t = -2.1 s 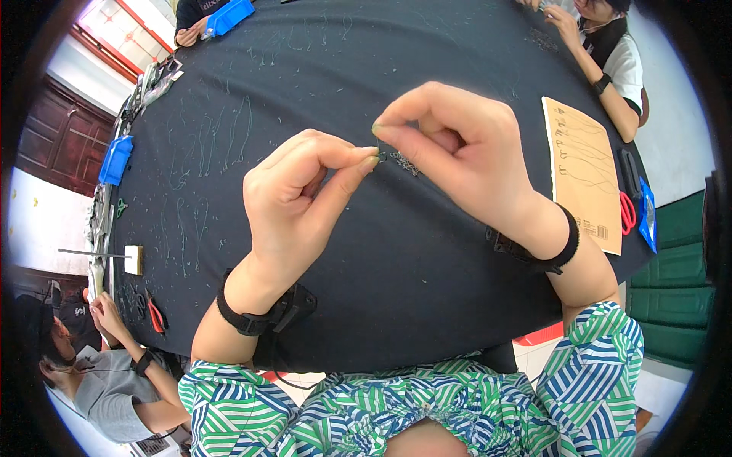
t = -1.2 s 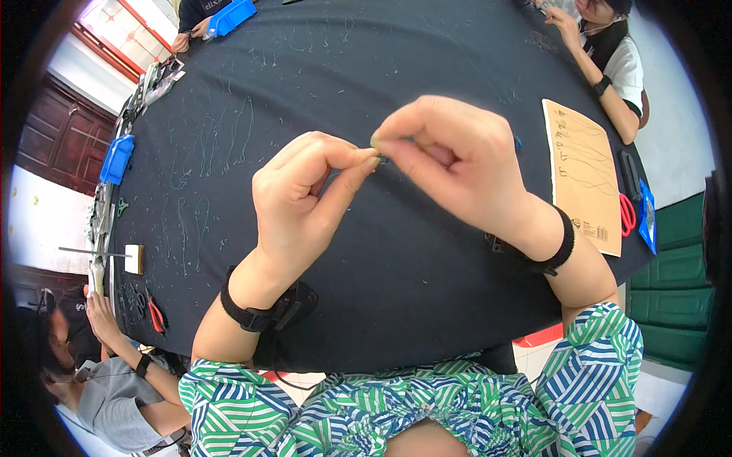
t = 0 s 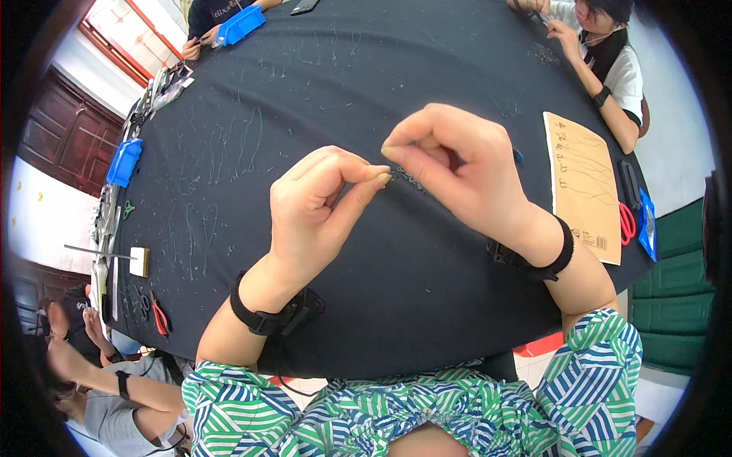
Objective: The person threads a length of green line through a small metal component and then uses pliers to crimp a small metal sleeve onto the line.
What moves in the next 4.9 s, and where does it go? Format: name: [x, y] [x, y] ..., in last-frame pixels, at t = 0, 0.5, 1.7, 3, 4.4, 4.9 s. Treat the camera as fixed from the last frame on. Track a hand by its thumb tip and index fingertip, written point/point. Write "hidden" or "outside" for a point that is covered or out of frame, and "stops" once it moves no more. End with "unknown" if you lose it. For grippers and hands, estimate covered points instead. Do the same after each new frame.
blue-handled pliers: [517, 157] [517, 157] hidden [425, 150] [536, 76] [510, 110]
green line with metal fitting: [389, 171] [379, 164] [364, 154] [354, 143] [371, 103] [353, 118]
left hand: [376, 178]/[369, 177] [370, 174]/[362, 171] [350, 147]/[355, 150] unknown
right hand: [401, 159]/[405, 148] [381, 177]/[384, 181] [437, 129]/[441, 114] [455, 186]/[473, 159] [545, 94]/[566, 98] [554, 100]/[572, 103]

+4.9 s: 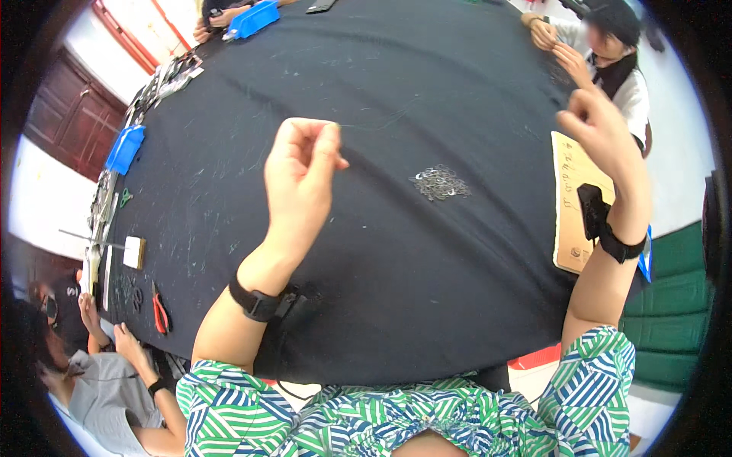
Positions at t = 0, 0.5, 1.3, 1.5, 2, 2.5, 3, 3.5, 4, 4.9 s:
blue-handled pliers: [521, 128] [496, 151] hidden hidden hidden hidden hidden hidden hidden [518, 175]
green line with metal fitting: [372, 123] [401, 136] [407, 176] [407, 176] [408, 176] [408, 175] [409, 175] [408, 175] [407, 178] [438, 141]
left hand: [332, 130]/[335, 132] [343, 135]/[347, 136] [393, 181]/[394, 167] [394, 183]/[394, 168] [396, 184]/[395, 174] [393, 183]/[393, 178] [396, 184]/[396, 177] [396, 184]/[396, 176] [397, 183]/[392, 186] [387, 167]/[387, 173]
right hand: [565, 121]/[582, 125] [506, 160]/[515, 156] [421, 178]/[420, 182] [423, 179]/[423, 183] [421, 180]/[427, 183] [422, 177]/[427, 180] [422, 177]/[427, 181] [422, 178]/[426, 181] [421, 183]/[427, 181] [511, 95]/[503, 93]

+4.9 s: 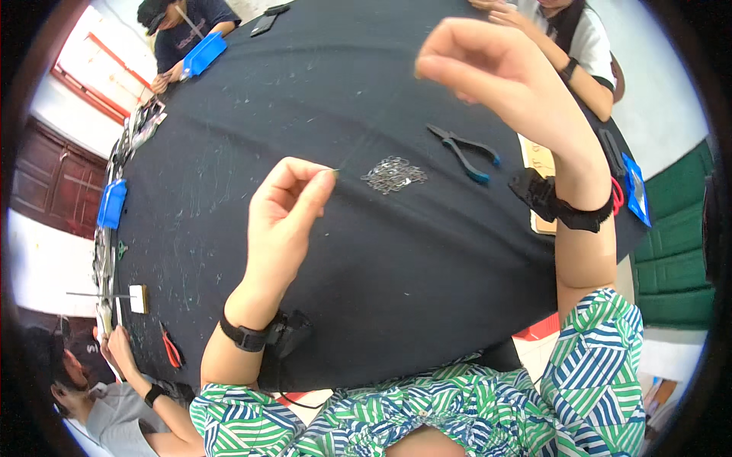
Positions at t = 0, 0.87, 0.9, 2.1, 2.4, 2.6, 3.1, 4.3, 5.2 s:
green line with metal fitting: [364, 139] [428, 166] [429, 167] [372, 179] [356, 172] [348, 175] [345, 174] [280, 217] [163, 281]
left hand: [326, 176]/[329, 180] [403, 166]/[405, 172] [403, 167]/[406, 173] [369, 176]/[356, 181] [352, 180]/[340, 183] [345, 182]/[333, 187] [341, 180]/[336, 177] [233, 250]/[224, 251] [148, 284]/[150, 293]
right hand: [424, 70]/[420, 71] [460, 42]/[457, 58] [460, 46]/[457, 60] [417, 129]/[390, 98] [375, 180]/[363, 164] [366, 181]/[365, 169] [364, 167]/[363, 163] [410, 173]/[416, 167] [413, 183]/[418, 178]

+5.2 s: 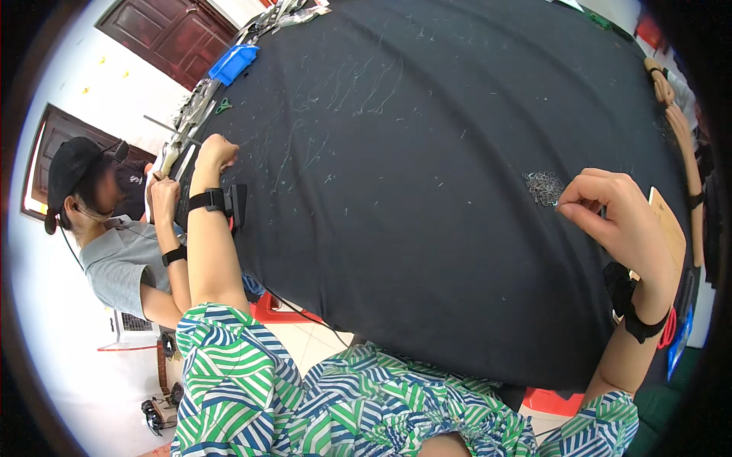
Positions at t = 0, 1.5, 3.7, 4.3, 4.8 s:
length of green line: hidden hidden [541, 190] [536, 189] [531, 180]
left hand: [235, 150]/[232, 159] [498, 330]/[485, 311] [535, 191]/[529, 195] [534, 185]/[529, 191] [527, 175]/[524, 183]
right hand: [570, 209]/[574, 207] [618, 168]/[620, 164] [560, 201]/[568, 193] [580, 194]/[582, 188] [576, 195]/[577, 191]

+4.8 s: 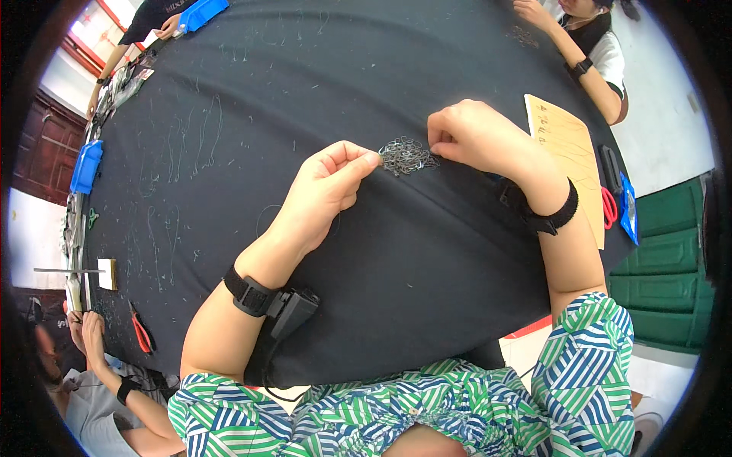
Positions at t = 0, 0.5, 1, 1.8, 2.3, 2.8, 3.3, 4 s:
length of green line: [381, 157] [384, 154] [370, 144] [370, 135] [372, 134] [378, 143] stops
small metal swivel: hidden hidden [393, 136] [371, 132] [376, 132] [380, 146] [382, 140] [381, 146]
left hand: [374, 155]/[376, 163] [376, 154]/[378, 162] [357, 142]/[360, 152] [361, 134]/[367, 146] [361, 133]/[366, 145] [368, 141]/[376, 151] [363, 137]/[374, 153] [371, 145]/[376, 158]
right hand: [441, 144]/[441, 139] [425, 137]/[427, 131] [406, 129]/[408, 123] [389, 135]/[389, 126] [395, 136]/[400, 127] [400, 145]/[406, 139] [404, 140]/[411, 134] [400, 147]/[398, 138]

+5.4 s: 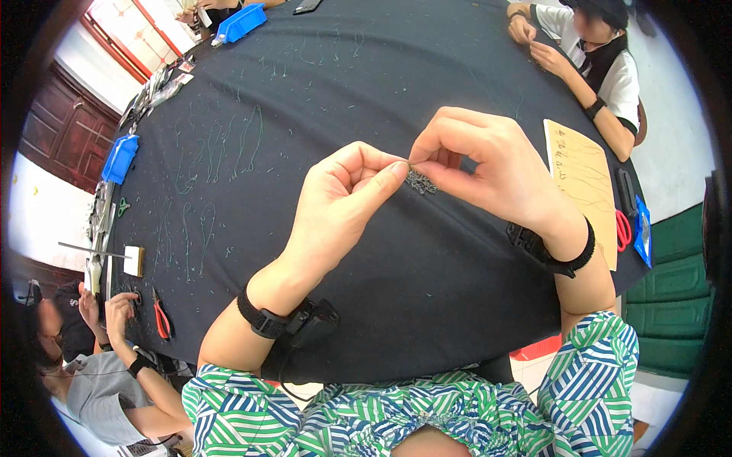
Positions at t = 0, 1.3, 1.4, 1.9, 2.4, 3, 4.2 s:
length of green line: [408, 163] [374, 191] [377, 190] [422, 139] [388, 177] [411, 161] [413, 157]
small metal swivel: [408, 162] [383, 140] [380, 139] [370, 139] [391, 153] [410, 166] [406, 166]
left hand: [401, 166]/[401, 172] [372, 139]/[378, 148] [368, 138]/[373, 145] [361, 139]/[364, 146] [384, 153]/[382, 156] [397, 172]/[393, 174] [400, 170]/[398, 171]
right hand: [429, 169]/[432, 158] [384, 228]/[371, 224] [396, 208]/[400, 217] [569, 53]/[555, 57] [461, 115]/[450, 90] [441, 156]/[433, 150] [440, 158]/[445, 152]

